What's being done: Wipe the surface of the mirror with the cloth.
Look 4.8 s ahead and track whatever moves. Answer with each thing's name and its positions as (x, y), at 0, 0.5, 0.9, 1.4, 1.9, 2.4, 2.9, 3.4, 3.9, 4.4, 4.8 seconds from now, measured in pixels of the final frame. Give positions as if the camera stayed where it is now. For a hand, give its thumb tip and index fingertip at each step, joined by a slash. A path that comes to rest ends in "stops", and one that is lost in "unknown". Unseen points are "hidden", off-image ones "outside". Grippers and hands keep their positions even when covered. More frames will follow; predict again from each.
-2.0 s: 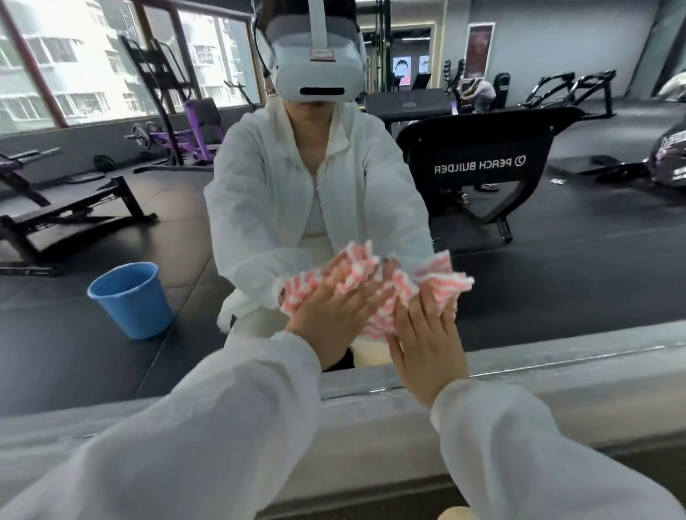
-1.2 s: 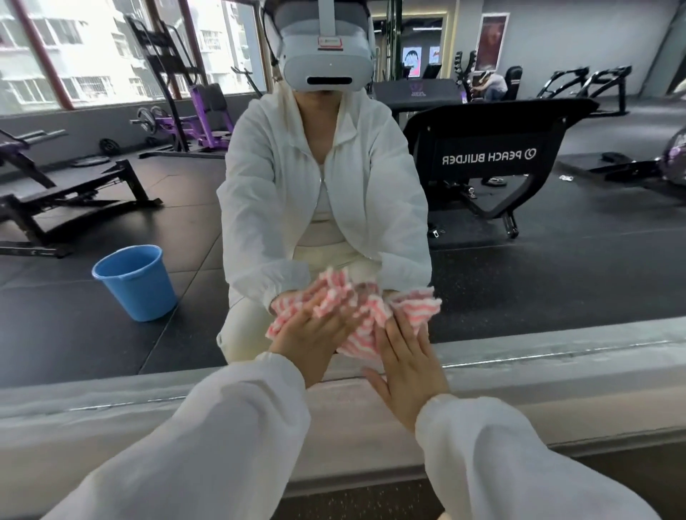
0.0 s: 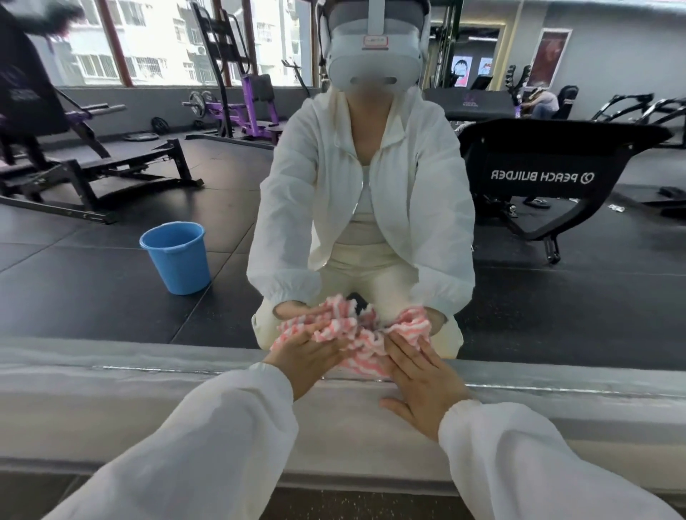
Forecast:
pink and white zigzag cloth: (359, 339) (328, 225) (318, 363) (219, 188) (259, 346) (360, 290) outside hidden outside hidden hidden
left hand: (306, 370)/(343, 347) (300, 252)/(311, 201) (277, 383)/(306, 359) (207, 230)/(184, 173) (272, 379)/(248, 343) (354, 329)/(348, 275) outside unknown
right hand: (377, 376)/(385, 346) (341, 257)/(338, 213) (351, 404)/(355, 377) (241, 211)/(235, 159) (267, 372)/(236, 335) (375, 322)/(365, 264) outside unknown

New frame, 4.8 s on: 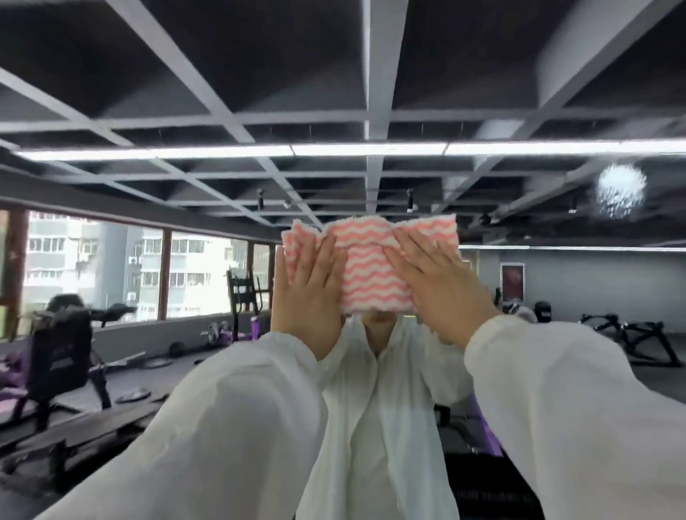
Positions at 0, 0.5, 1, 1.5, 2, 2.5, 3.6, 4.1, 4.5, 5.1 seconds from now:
pink and white zigzag cloth: (370, 263) (361, 249) (370, 233) (413, 248) (265, 280) (298, 318) (345, 302) (357, 290) (316, 230) (297, 137)
left hand: (353, 290)/(341, 235) (354, 265)/(340, 220) (372, 257)/(362, 216) (391, 281)/(392, 246) (271, 314)/(258, 268) (328, 347)/(296, 293) (289, 273)/(295, 282) (353, 298)/(342, 262) (308, 232)/(300, 207) (288, 132)/(282, 84)
right hand: (418, 298)/(394, 244) (374, 277)/(379, 229) (384, 259)/(382, 215) (412, 275)/(433, 230) (273, 311)/(278, 274) (304, 306)/(292, 305) (379, 327)/(341, 301) (355, 314)/(364, 284) (320, 252)/(320, 212) (295, 120)/(299, 88)

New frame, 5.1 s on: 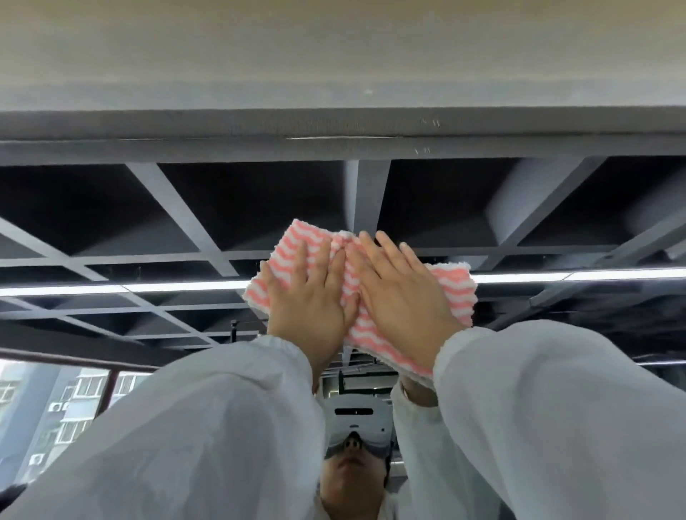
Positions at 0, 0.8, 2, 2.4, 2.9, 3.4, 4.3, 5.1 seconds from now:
pink and white zigzag cloth: (359, 298) (352, 216) (516, 164) (624, 175) (639, 188) (504, 207) (318, 335) (558, 346)
left hand: (354, 294)/(341, 245) (344, 215)/(326, 177) (531, 163)/(496, 134) (658, 181)/(629, 148) (653, 199)/(630, 166) (500, 210)/(486, 180) (301, 354)/(285, 333) (609, 375)/(536, 304)
right hand: (360, 282)/(357, 248) (362, 234)/(349, 203) (558, 173)/(538, 144) (666, 187)/(646, 164) (669, 207)/(647, 191) (526, 225)/(520, 191) (315, 321)/(330, 305) (560, 343)/(564, 295)

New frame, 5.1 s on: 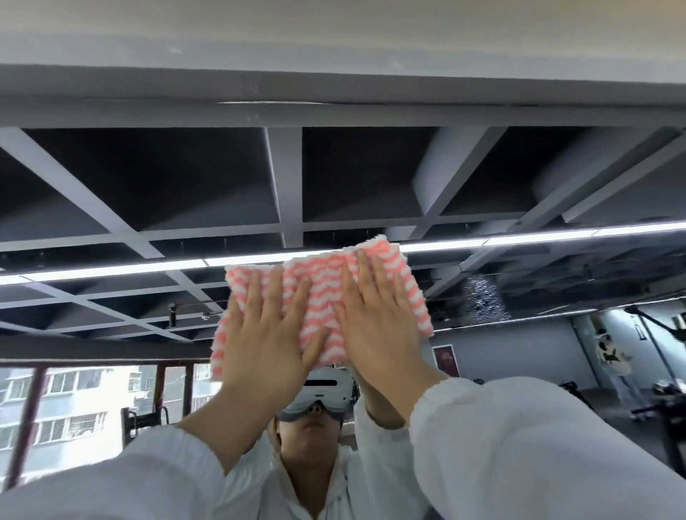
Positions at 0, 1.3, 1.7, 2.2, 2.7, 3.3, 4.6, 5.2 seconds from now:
pink and white zigzag cloth: (322, 306) (319, 310) (237, 367) (394, 285) (497, 328) (479, 272) (423, 368) (446, 405)
left hand: (326, 328)/(303, 268) (316, 324)/(304, 281) (234, 385)/(216, 338) (398, 295)/(375, 251) (507, 352)/(479, 302) (483, 286)/(461, 238) (406, 372)/(403, 305) (464, 376)/(443, 340)
right hand: (334, 302)/(350, 258) (319, 312)/(337, 259) (240, 379)/(242, 317) (402, 286)/(410, 243) (507, 334)/(503, 290) (483, 275)/(491, 231) (476, 385)/(445, 342) (501, 349)/(505, 348)

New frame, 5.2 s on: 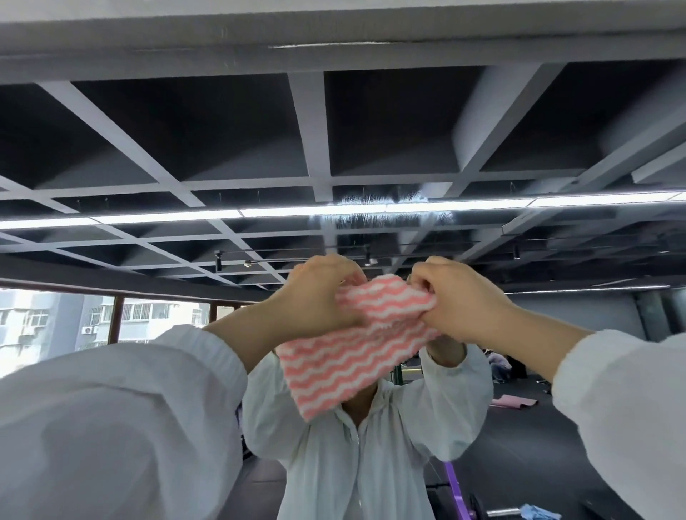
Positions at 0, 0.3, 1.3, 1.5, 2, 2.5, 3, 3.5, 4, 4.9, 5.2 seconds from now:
pink and white zigzag cloth: (356, 341) (394, 345) (396, 292) (393, 289) (378, 298) (393, 282) (391, 188) (380, 161) (356, 194) (381, 226) (467, 253)
left hand: (376, 319)/(369, 286) (385, 292)/(382, 299) (269, 244)/(285, 239) (287, 246)/(285, 228) (316, 258)/(301, 241) (388, 291)/(384, 267) (389, 194)/(391, 153) (384, 167)/(375, 120) (356, 201)/(353, 154) (386, 234)/(376, 182) (477, 264)/(480, 215)
right hand: (422, 298)/(417, 296) (437, 250)/(452, 225) (487, 228)/(475, 216) (482, 237)/(473, 224) (444, 271)/(449, 252) (411, 290)/(413, 256) (405, 192)/(410, 151) (390, 161)/(399, 119) (361, 190)/(372, 146) (393, 223)/(405, 176) (476, 261)/(493, 223)

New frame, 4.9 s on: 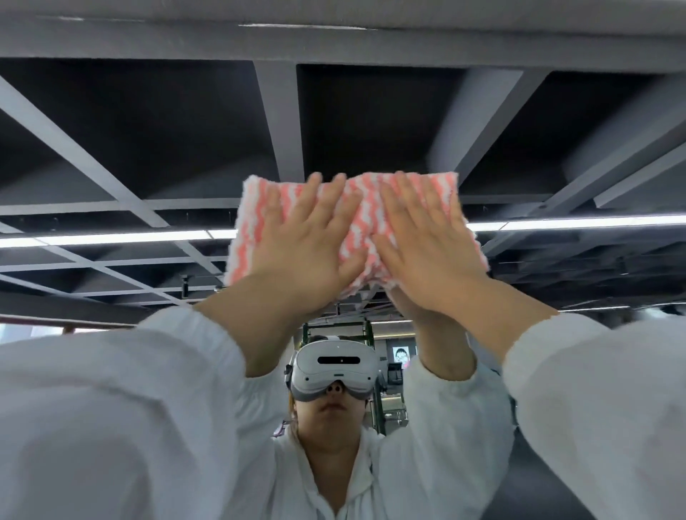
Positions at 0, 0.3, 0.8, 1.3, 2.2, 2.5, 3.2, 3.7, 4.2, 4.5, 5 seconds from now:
pink and white zigzag cloth: (359, 233) (467, 268) (398, 243) (135, 290) (394, 412) (356, 435) outside outside outside outside outside
left hand: (365, 241)/(351, 177) (482, 281)/(482, 219) (397, 249)/(402, 188) (135, 307)/(134, 242) (390, 438)/(384, 356) (342, 472)/(351, 389) outside outside outside outside outside
right hand: (375, 227)/(388, 169) (479, 277)/(495, 231) (409, 248)/(433, 194) (133, 299)/(160, 224) (418, 420)/(434, 352) (372, 450)/(403, 382) outside outside outside outside outside

